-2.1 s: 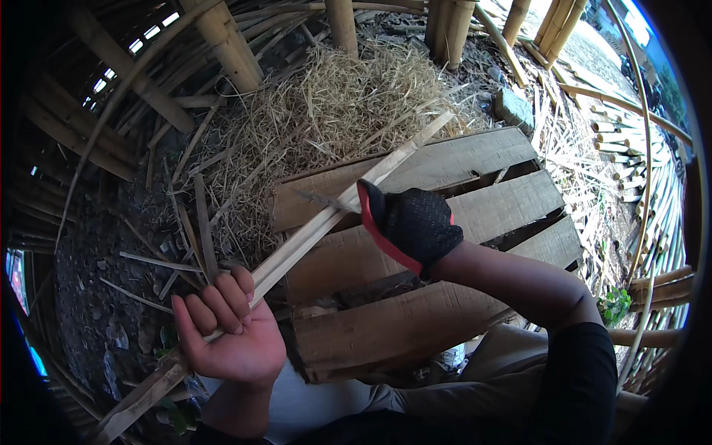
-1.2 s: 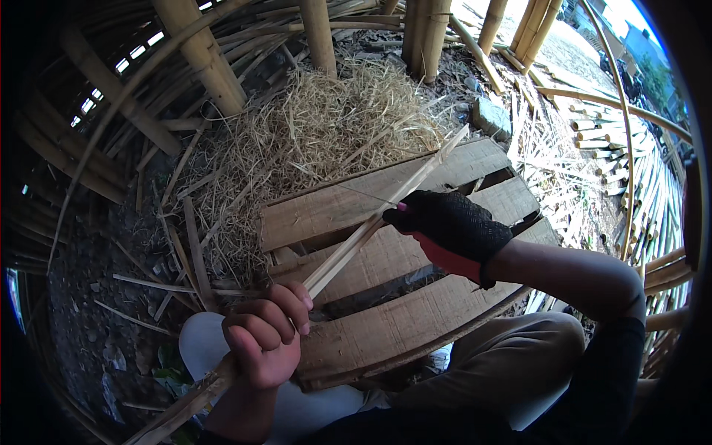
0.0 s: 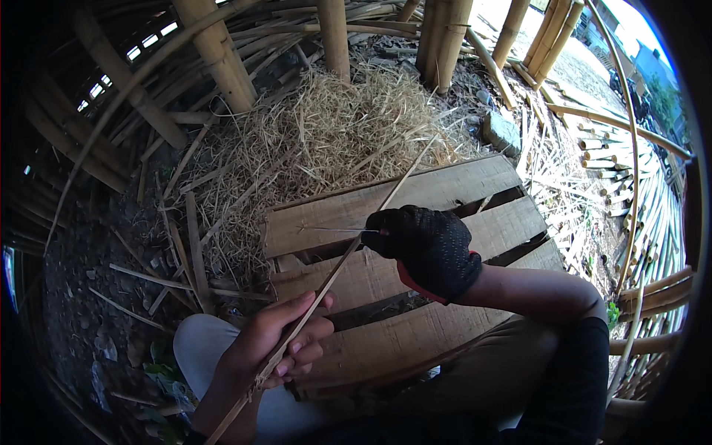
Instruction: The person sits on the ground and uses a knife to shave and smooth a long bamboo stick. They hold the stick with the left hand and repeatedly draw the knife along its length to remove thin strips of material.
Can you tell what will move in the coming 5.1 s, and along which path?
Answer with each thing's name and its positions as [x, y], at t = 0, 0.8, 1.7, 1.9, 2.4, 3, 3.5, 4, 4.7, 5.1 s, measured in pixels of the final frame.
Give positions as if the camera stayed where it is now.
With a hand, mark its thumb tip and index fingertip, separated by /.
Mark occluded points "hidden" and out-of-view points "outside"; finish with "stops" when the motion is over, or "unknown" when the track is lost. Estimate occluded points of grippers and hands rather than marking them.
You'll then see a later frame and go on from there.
long bamboo strip: [326, 287] [320, 292] [318, 290] [321, 291] [316, 292] [312, 293] [317, 291] [311, 291] [314, 293] [310, 298]
small knife with pink handle: [378, 231] [346, 285] [375, 245] [397, 191] [368, 248] [381, 218] [406, 181] [387, 198] [401, 180] [421, 168]
left hand: [303, 292]/[328, 305] [303, 298]/[319, 320] [300, 299]/[310, 325] [303, 299]/[311, 327] [296, 307]/[305, 324] [293, 308]/[300, 326] [298, 304]/[300, 322] [295, 306]/[296, 324] [292, 305]/[299, 323] [292, 312]/[296, 332]
right hand: [377, 242]/[366, 228] [350, 298]/[369, 285] [385, 246]/[380, 240] [406, 205]/[394, 197] [380, 252]/[363, 243] [390, 227]/[378, 219] [403, 195]/[408, 190] [390, 207]/[389, 202] [396, 192]/[410, 190] [419, 178]/[434, 177]

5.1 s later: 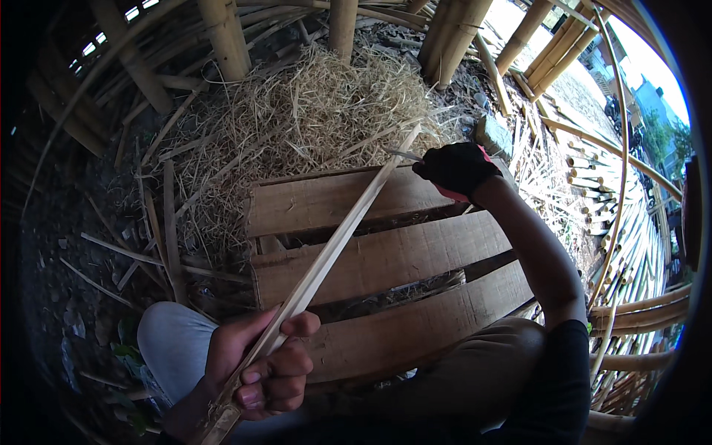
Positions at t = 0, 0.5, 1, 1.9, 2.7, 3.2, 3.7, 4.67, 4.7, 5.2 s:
long bamboo strip: [305, 289] [317, 278] [316, 284] [311, 280] [313, 283] [319, 285] [310, 291] [311, 285] stops
small knife with pink handle: [422, 159] [364, 250] [368, 228] [363, 263] [380, 223] [401, 178] [389, 198] [407, 178] [396, 196] [409, 187]
left hand: [282, 304]/[289, 329] [291, 282]/[318, 303] [298, 297]/[317, 324] [287, 287]/[308, 312] [287, 284]/[302, 318] [292, 293]/[306, 325] [284, 300]/[299, 330] [283, 295]/[300, 325] stops
right hand: [419, 169]/[433, 170] [370, 259]/[349, 243] [379, 244]/[363, 234] [374, 267]/[358, 247] [386, 233]/[362, 226] [405, 190]/[391, 179] [396, 206]/[390, 198] [417, 192]/[409, 188] [409, 206]/[398, 202] [413, 199]/[420, 199]

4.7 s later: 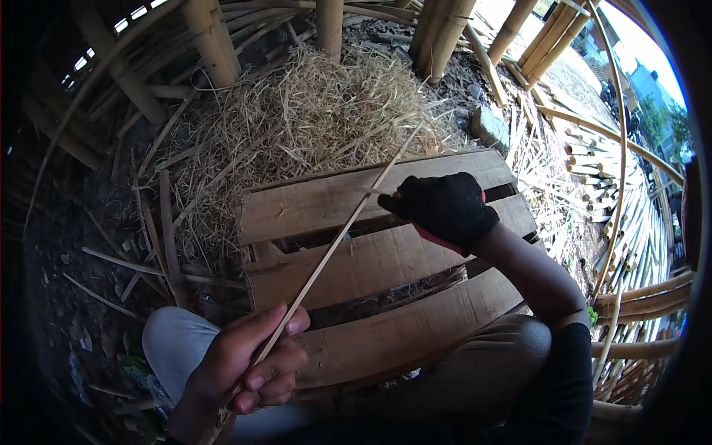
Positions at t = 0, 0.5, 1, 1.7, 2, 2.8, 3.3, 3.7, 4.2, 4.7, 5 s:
long bamboo strip: [303, 291] [303, 292] [303, 287] [319, 270] [323, 260] [331, 273] [330, 272] [301, 260] [307, 265] [317, 271] [323, 275]
small knife with pink handle: [390, 196] [403, 185] [443, 190] [448, 205] [448, 205] [448, 205] [448, 205] [448, 205] [444, 180] [448, 138] [445, 147]
left hand: [276, 302]/[293, 333] [276, 300]/[293, 331] [274, 300]/[291, 322] [272, 320]/[288, 349] [272, 313]/[302, 343] [278, 324]/[306, 365] [264, 312]/[284, 339] [245, 294]/[263, 324] [261, 293]/[279, 313] unknown
right hand: [404, 205]/[393, 201] [407, 198]/[416, 197] [438, 200]/[452, 201] [406, 153]/[412, 149] [409, 143]/[417, 146] [428, 137]/[425, 150] [411, 259]/[404, 247] [441, 178]/[455, 174] [443, 188]/[448, 186] [432, 157]/[425, 148] [431, 149]/[428, 150]

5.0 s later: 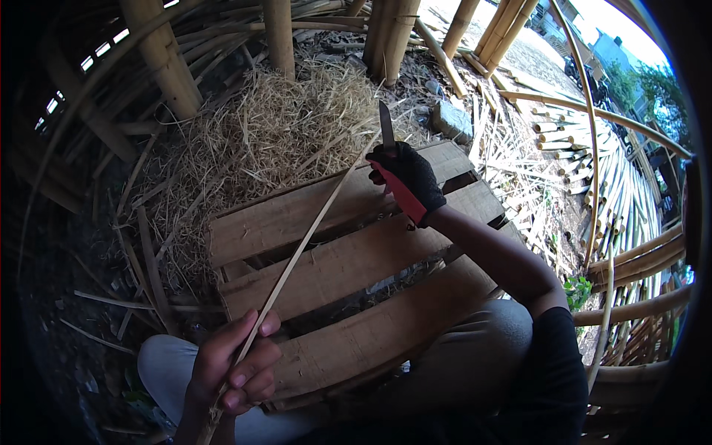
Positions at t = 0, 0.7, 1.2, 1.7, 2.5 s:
long bamboo strip: [278, 287] [277, 282] [276, 277] [271, 272] [287, 280]
small knife with pink handle: [389, 148] [324, 210] [311, 222] [282, 237] [309, 228]
left hand: [246, 311]/[263, 329] [237, 312]/[254, 330] [234, 305]/[252, 323] [235, 306]/[263, 311] [234, 309]/[266, 331]
right hand: [376, 152]/[374, 154] [325, 224]/[333, 214] [318, 236]/[319, 225] [280, 251]/[292, 234] [307, 247]/[315, 231]

